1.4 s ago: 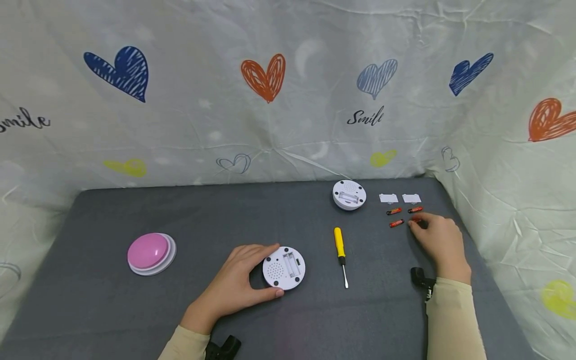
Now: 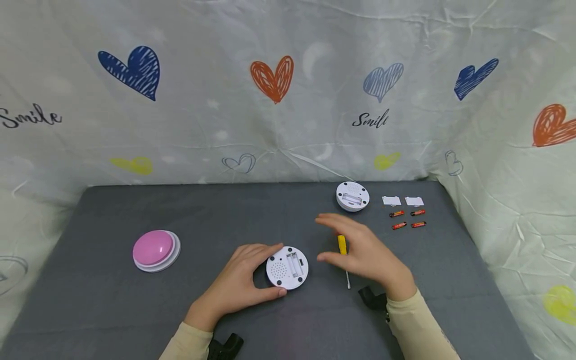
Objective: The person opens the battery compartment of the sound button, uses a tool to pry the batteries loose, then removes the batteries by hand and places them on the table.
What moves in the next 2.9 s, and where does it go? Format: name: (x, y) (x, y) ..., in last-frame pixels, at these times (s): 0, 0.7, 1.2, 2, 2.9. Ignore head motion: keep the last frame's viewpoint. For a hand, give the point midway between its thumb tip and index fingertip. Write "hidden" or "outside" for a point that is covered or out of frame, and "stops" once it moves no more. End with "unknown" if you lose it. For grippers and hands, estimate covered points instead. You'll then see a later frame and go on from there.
white round sound button: (287, 268) (285, 268) (286, 258) (297, 218) hidden
left hand: (269, 264) (267, 263) (266, 255) (276, 217) unknown
right hand: (302, 238) (269, 275) (269, 265) (278, 225) unknown

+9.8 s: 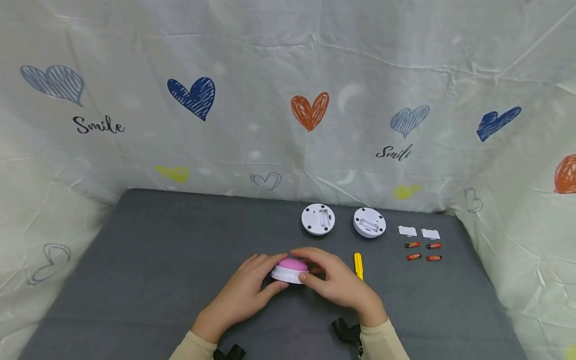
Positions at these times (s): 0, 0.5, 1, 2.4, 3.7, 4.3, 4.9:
right hand: (278, 261) (273, 268) (277, 265) (275, 268) (272, 279) stops

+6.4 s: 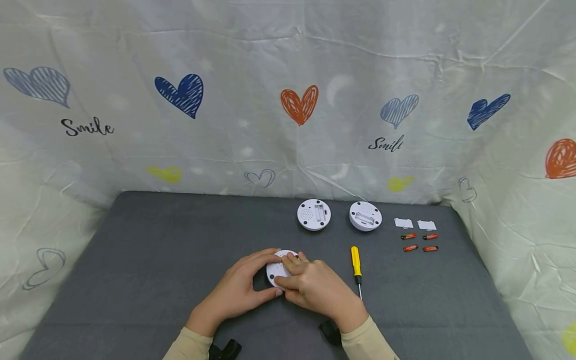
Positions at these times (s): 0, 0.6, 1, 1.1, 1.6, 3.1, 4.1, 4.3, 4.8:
white battery cover: hidden hidden hidden hidden hidden (287, 277) (303, 262) (316, 254) (378, 231)
right hand: (264, 281) (268, 276) (267, 277) (267, 278) (269, 280) (272, 275) (287, 265) (299, 255) (360, 234)

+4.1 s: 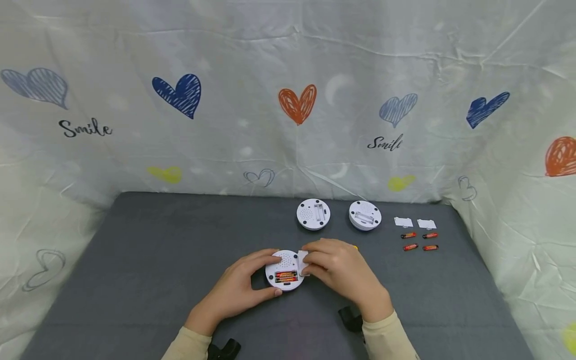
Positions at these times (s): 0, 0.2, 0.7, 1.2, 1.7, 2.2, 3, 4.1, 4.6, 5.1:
white battery cover: (302, 262) (315, 253) (377, 230) (426, 227) (445, 224) stops
right hand: (287, 264) (298, 255) (359, 234) (409, 227) (428, 224) (430, 224) (429, 224) (387, 245) (350, 246) (334, 252)

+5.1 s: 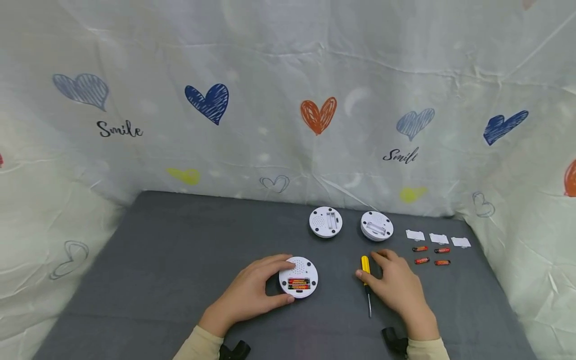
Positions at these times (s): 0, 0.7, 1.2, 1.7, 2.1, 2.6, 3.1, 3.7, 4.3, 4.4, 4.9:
yellow-handled screwdriver: (366, 276) (368, 278) (369, 278) (372, 265) (363, 260) (344, 264) (336, 267) (333, 270) (341, 266) stops
right hand: (345, 260) (342, 269) (343, 272) (348, 261) (340, 256) (323, 260) (314, 265) (309, 269) (320, 260) (321, 259) (325, 256)

